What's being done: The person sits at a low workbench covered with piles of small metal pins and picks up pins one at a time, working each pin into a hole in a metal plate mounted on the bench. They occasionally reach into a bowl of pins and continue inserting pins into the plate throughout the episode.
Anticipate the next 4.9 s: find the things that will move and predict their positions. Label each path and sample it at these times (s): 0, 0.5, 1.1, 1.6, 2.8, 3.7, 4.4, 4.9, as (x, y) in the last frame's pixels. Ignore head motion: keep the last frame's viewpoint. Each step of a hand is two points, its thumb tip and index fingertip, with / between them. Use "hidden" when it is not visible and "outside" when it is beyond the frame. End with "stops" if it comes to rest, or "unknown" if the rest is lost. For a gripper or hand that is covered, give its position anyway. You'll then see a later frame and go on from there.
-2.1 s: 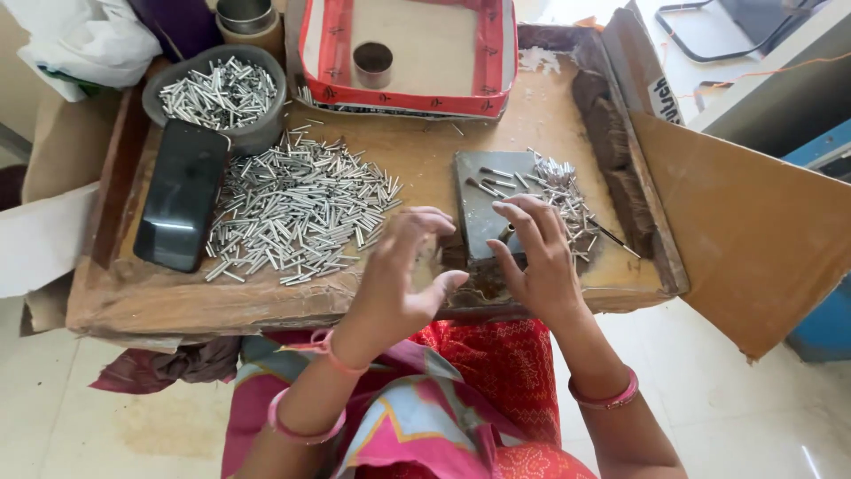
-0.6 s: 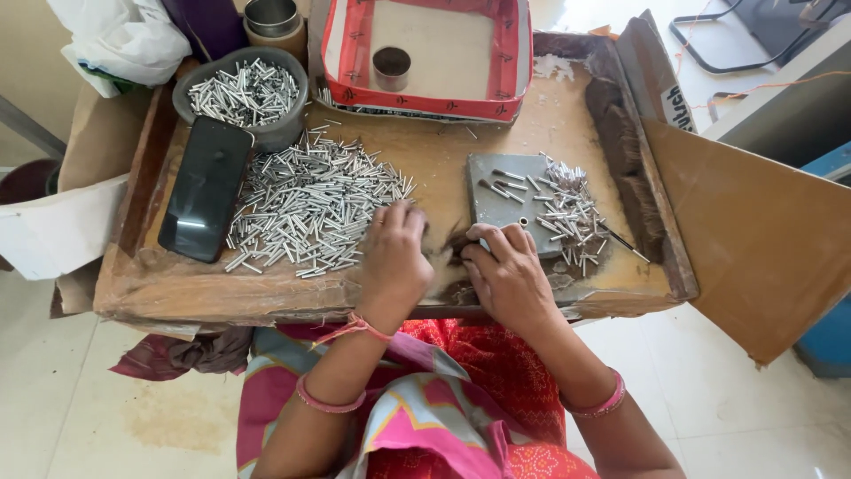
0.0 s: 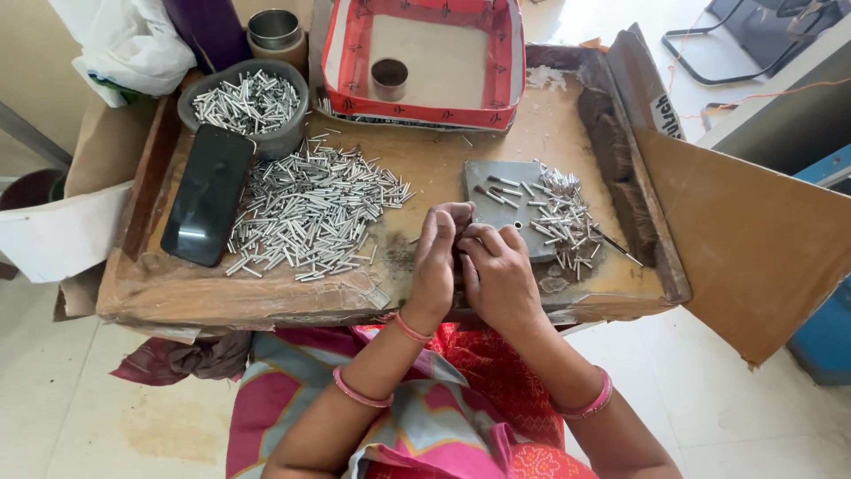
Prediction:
small silver metal tube: hidden hidden hidden (494, 291) (502, 295) (506, 312) (513, 315) (516, 322)
left hand: (448, 217)/(467, 211) (445, 257)/(454, 241) (468, 285)/(473, 260) (489, 295)/(483, 295) (481, 302)/(491, 290) (497, 335)/(514, 322) (506, 320)/(496, 316) (507, 327)/(498, 321)
right hand: (467, 259)/(460, 242) (466, 258)/(464, 247) (501, 280)/(496, 277) (491, 316)/(496, 292) (505, 301)/(502, 299) (523, 333)/(518, 324) (528, 325)/(529, 319) (525, 330)/(531, 306)

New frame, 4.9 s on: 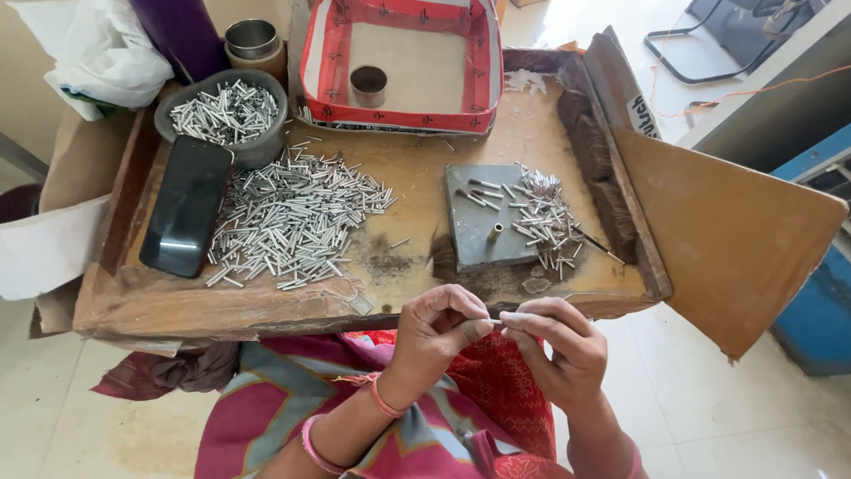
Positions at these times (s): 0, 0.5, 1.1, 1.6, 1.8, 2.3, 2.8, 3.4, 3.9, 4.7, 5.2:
left hand: (488, 328)/(479, 322) (493, 332)/(483, 330) (496, 331)/(480, 332) (481, 313)/(471, 320) (473, 301)/(463, 301) (457, 248)/(454, 239) (422, 265)/(433, 245) (437, 270)/(436, 252) (461, 288)/(456, 287) (419, 263)/(426, 250) (436, 270)/(433, 261)
right hand: (506, 330)/(510, 305) (506, 331)/(510, 318) (506, 332)/(511, 324) (484, 318)/(489, 311) (489, 292)/(489, 287) (472, 260)/(471, 252) (450, 264)/(448, 252) (471, 263)/(471, 256) (469, 304)/(466, 288) (447, 268)/(444, 258) (453, 271)/(453, 259)

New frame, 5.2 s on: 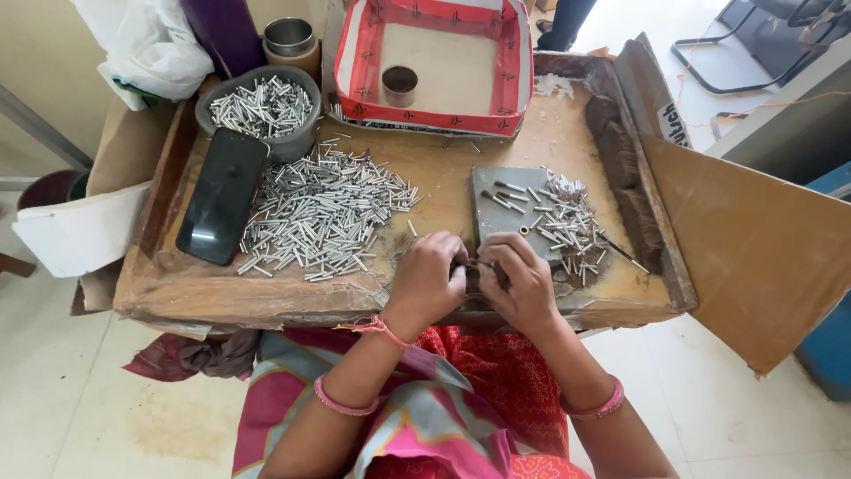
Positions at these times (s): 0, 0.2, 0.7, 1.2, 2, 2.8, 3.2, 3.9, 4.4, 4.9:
small silver metal tube: hidden hidden hidden hidden (512, 295) (527, 339) (520, 326) (520, 331) (525, 330) (526, 338)
left hand: (462, 272)/(459, 263) (476, 289)/(478, 267) (493, 307)/(488, 306) (419, 275)/(417, 264) (497, 301)/(506, 293) (516, 358)/(530, 347) (513, 332)/(506, 323) (519, 338)/(508, 334) (518, 333)/(508, 329) (523, 342)/(511, 338)
right hand: (480, 273)/(480, 262) (503, 285)/(503, 280) (493, 329)/(498, 313) (503, 303)/(503, 294) (524, 301)/(517, 298) (543, 362)/(535, 345) (541, 339)/(539, 331) (536, 340)/(538, 335) (539, 341)/(539, 335) (545, 341)/(542, 336)

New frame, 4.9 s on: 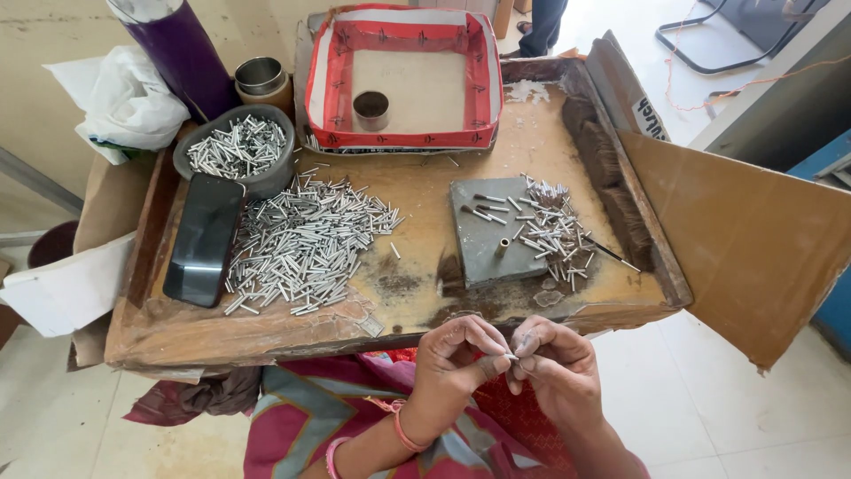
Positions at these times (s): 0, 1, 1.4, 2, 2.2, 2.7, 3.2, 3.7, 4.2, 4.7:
small silver metal tube: (511, 357) (521, 359) (510, 348) (516, 360) (516, 357) (517, 368) (521, 373) stops
left hand: (507, 361)/(494, 358) (499, 369)/(510, 348) (506, 364)/(512, 357) (512, 363)/(500, 362) (511, 363)/(499, 360) (510, 373)/(498, 367) (512, 370)/(504, 371) (518, 368)/(507, 378) (517, 372)/(505, 371) (516, 373)/(501, 373)
right hand: (532, 357)/(528, 352) (532, 364)/(518, 346) (533, 372)/(529, 361) (537, 363)/(534, 360) (533, 366)/(531, 360) (523, 371)/(524, 353) (528, 376)/(530, 364) (531, 378)/(536, 369) (529, 378)/(533, 368) (530, 379)/(529, 365)

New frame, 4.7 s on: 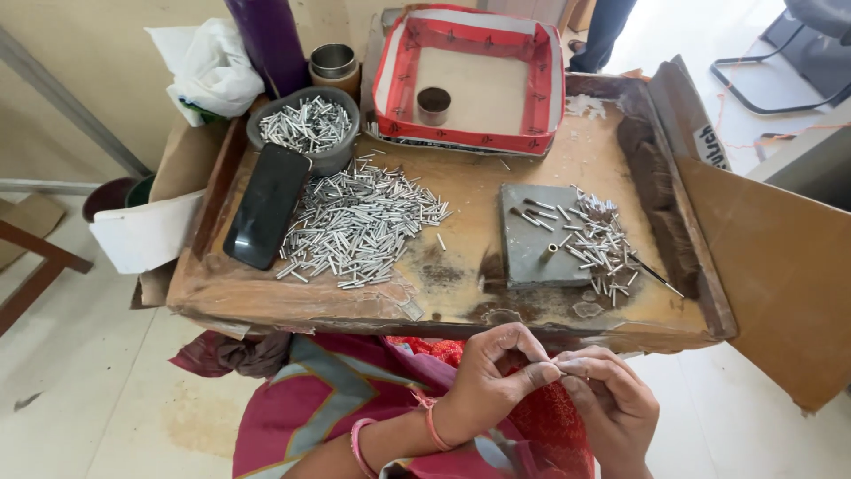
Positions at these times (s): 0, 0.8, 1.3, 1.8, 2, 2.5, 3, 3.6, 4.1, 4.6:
small silver metal tube: (560, 373) (559, 372) (555, 353) hidden hidden hidden hidden hidden hidden hidden
left hand: (554, 371)/(540, 368) (552, 363)/(534, 372) (551, 352)/(532, 357) (496, 270)/(490, 269) (495, 276)/(498, 270) (482, 232)/(495, 230) (486, 279)/(487, 270) (502, 264)/(501, 242) (505, 276)/(514, 269) (519, 336)/(537, 331)
right hand: (565, 381)/(566, 367) (562, 373)/(570, 361) (551, 359)/(557, 348) (579, 276)/(584, 272) (569, 273)/(574, 264) (502, 287)/(497, 272) (501, 281)/(500, 267) (511, 324)/(511, 311) (520, 323)/(521, 313) (543, 339)/(535, 333)

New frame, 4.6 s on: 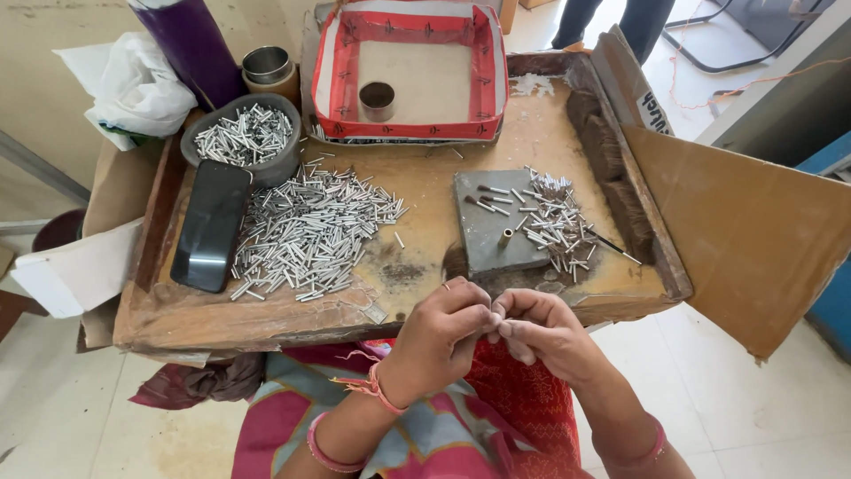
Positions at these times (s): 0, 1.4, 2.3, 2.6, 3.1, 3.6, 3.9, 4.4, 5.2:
small silver metal tube: hidden hidden hidden (484, 317) (499, 328) (507, 348) (507, 343) (512, 334) (510, 323)
left hand: (477, 327)/(492, 321) (456, 321)/(451, 318) (407, 287)/(417, 267) (469, 318)/(479, 312) (486, 338)/(497, 322) (495, 364)/(503, 342) (493, 364)/(505, 346) (494, 346)/(507, 337) (496, 328)/(508, 319)
right hand: (504, 327)/(497, 322) (465, 333)/(466, 312) (479, 324)/(479, 316) (489, 330)/(489, 322) (515, 324)/(505, 325) (520, 363)/(506, 347) (518, 360)/(515, 346) (522, 346)/(516, 335) (515, 329)/(513, 326)

